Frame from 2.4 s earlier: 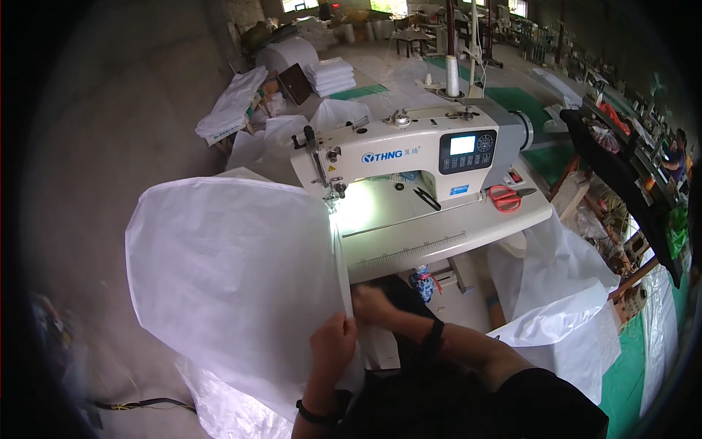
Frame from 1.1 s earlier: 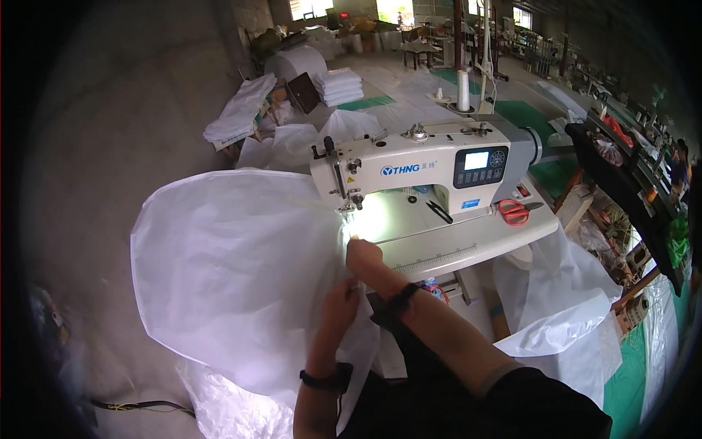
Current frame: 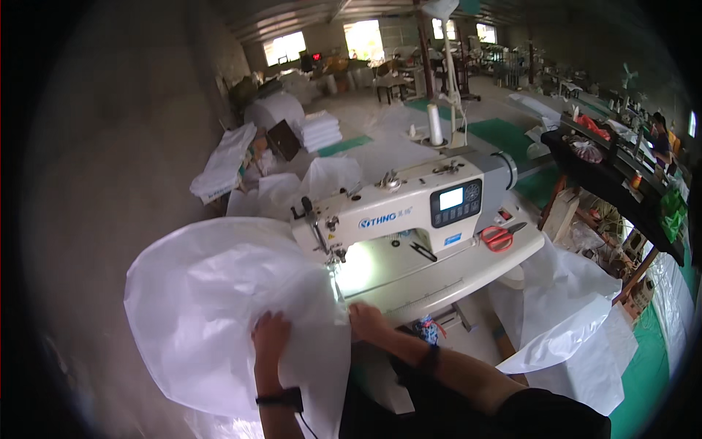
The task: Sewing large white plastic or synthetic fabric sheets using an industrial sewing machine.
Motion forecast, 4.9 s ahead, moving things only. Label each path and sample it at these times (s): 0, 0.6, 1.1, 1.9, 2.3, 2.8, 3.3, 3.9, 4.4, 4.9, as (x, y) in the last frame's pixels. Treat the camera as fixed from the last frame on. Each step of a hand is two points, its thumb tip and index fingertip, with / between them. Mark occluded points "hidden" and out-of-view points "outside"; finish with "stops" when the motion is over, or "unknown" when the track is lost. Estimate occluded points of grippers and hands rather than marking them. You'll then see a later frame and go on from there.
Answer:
large white plastic fabric sheet: (241, 313) (237, 289) (235, 284) (250, 327) (255, 323) (262, 325) (267, 338) (269, 343) (270, 341) (267, 335)
left hand: (292, 325)/(281, 313) (262, 321)/(260, 317) (240, 335)/(238, 328) (256, 354)/(249, 345) (260, 339)/(253, 326) (273, 393)/(266, 384) (385, 431)/(380, 430) (338, 392)/(332, 392) (315, 393)/(306, 392) (342, 424)/(340, 426)
right hand: (352, 310)/(350, 313) (300, 374)/(291, 370) (269, 346)/(259, 335) outside (367, 421)/(365, 418) (378, 423)/(368, 415) (350, 436)/(337, 427) (379, 378)/(373, 370) (340, 369)/(338, 367) (319, 387)/(312, 389)

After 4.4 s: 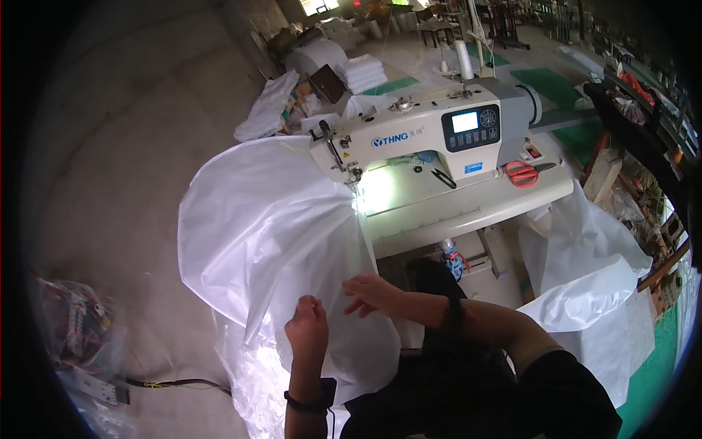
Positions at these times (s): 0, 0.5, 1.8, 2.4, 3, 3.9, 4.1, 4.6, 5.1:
large white plastic fabric sheet: (285, 252) (283, 247) (285, 252) (283, 260) (280, 267) (280, 265) (280, 259) (281, 255) (279, 243)
left hand: (320, 307)/(312, 305) (341, 343)/(339, 345) (335, 309)/(324, 311) (374, 325)/(368, 327) (380, 340)/(373, 337) (366, 357)/(364, 358) (366, 355)/(360, 357) (389, 364)/(388, 367) (374, 347)/(369, 344)
right hand: (345, 284)/(348, 285) (324, 300)/(319, 303) (362, 327)/(360, 330) (376, 371)/(380, 365) (378, 356)/(374, 350) (371, 384)/(374, 384) (383, 377)/(383, 375) (360, 224)/(364, 217) (368, 246)/(372, 229)

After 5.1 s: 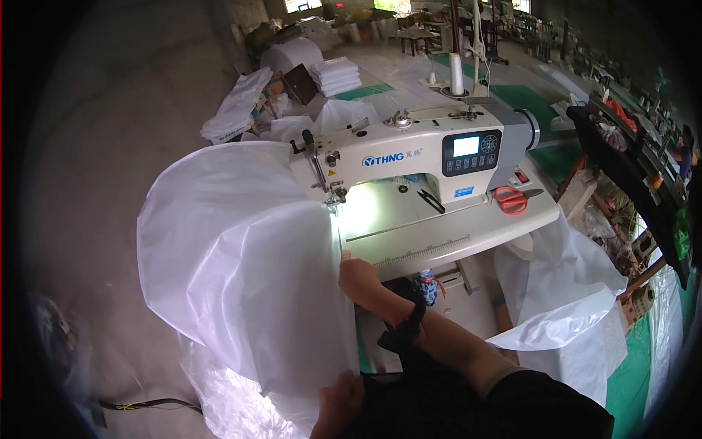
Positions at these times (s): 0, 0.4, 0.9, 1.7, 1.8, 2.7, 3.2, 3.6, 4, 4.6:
large white plastic fabric sheet: (250, 269) (248, 264) (246, 264) (250, 262) (250, 260) (245, 256) (241, 258) (238, 259) (225, 253) (225, 257)
left hand: (361, 381)/(354, 378) (358, 358)/(353, 359) (349, 333)/(346, 332) (261, 268)/(249, 255) (259, 263)/(248, 251) (251, 248)/(241, 239) (240, 301)/(226, 288) (265, 318)/(247, 302) (214, 267)/(203, 245) (246, 287)/(233, 272)
right hand: (348, 271)/(351, 253) (350, 283)/(353, 256) (350, 288)/(354, 260) (347, 275)/(349, 251) (345, 269)/(347, 244) (343, 241)/(343, 237) (342, 303)/(337, 299) (271, 307)/(267, 305) (273, 268)/(269, 264) (335, 363)/(330, 363)

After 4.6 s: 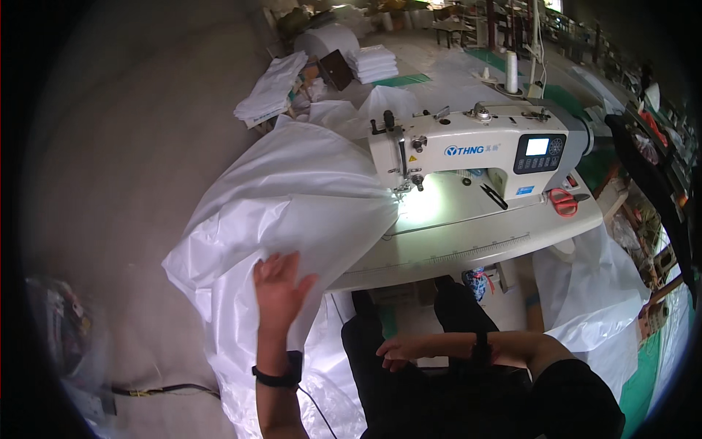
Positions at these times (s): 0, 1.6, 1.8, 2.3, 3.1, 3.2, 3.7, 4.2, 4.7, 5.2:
large white plastic fabric sheet: (280, 241) (305, 250) (312, 254) (315, 237) (342, 206) (341, 202) (335, 195) (319, 266) (320, 265) (311, 267)
left hand: (302, 276)/(288, 258) (299, 255)/(291, 256) (310, 273)/(301, 270) (326, 273)/(326, 265) (305, 265)/(304, 252) (301, 259)/(296, 247) (301, 247)/(297, 241) (336, 278)/(327, 271) (397, 310)/(394, 311) (396, 226)/(399, 218)
right hand: (385, 357)/(378, 356) (376, 351)/(374, 348) (411, 378)/(412, 372) (378, 267)/(372, 273) (394, 341)/(396, 317) (392, 342)/(395, 325) (400, 339)/(402, 339) (410, 329)/(413, 323) (415, 293)/(419, 284) (413, 276)/(418, 263)

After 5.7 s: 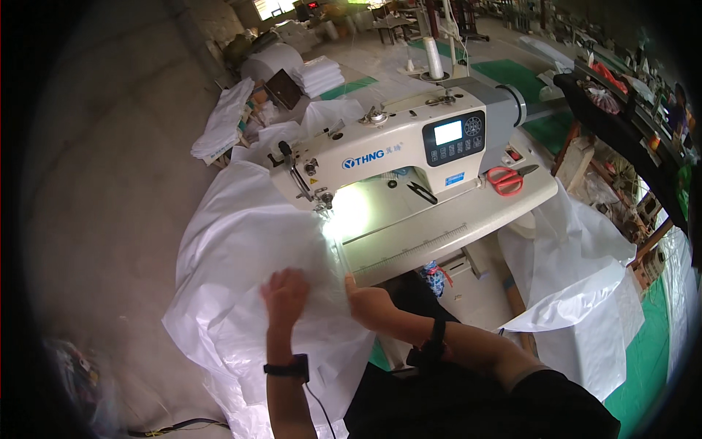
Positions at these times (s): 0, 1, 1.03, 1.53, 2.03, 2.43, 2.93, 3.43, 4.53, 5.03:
large white plastic fabric sheet: (263, 288) (274, 214) (275, 215) (282, 224) (280, 223) (284, 224) (283, 225) (292, 242) (275, 325) (284, 316)
left hand: (304, 287)/(299, 275) (281, 284)/(279, 278) (290, 293)/(290, 289) (376, 375)/(357, 358) (373, 354)/(357, 335) (367, 346)/(353, 327) (363, 340)/(351, 321) (356, 339)/(344, 321) (292, 345)/(287, 342) (307, 334)/(306, 332)
right hand: (358, 302)/(353, 273) (342, 339)/(349, 331) (350, 350)/(357, 344) (356, 362)/(355, 358) (348, 379)/(347, 374) (354, 384)/(352, 379) (351, 390)/(346, 385) (352, 371)/(340, 365) (389, 330)/(390, 315) (389, 335)/(383, 330)

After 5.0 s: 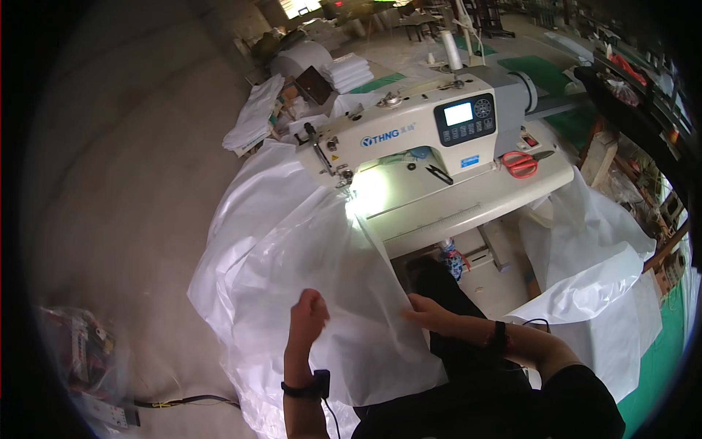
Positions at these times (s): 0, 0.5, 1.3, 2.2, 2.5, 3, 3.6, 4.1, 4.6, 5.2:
large white plastic fabric sheet: (302, 285) (304, 277) (328, 201) (332, 206) (321, 230) (308, 277) (290, 257) (291, 272) (292, 279) (296, 286)
left hand: (322, 304)/(321, 302) (353, 301)/(344, 296) (412, 309)/(399, 303) (327, 306)/(329, 304) (287, 299)/(287, 294) (281, 286)/(269, 275) (273, 249)/(266, 240) (331, 319)/(317, 311) (365, 360)/(362, 359) (334, 329)/(325, 325)
right hand: (402, 311)/(397, 307) (400, 290)/(398, 291) (381, 293)/(374, 293) (343, 298)/(337, 295) (336, 305)/(327, 305) (437, 346)/(445, 342) (374, 353)/(374, 359) (363, 281)/(364, 291) (366, 363)/(362, 369) (390, 309)/(403, 279)

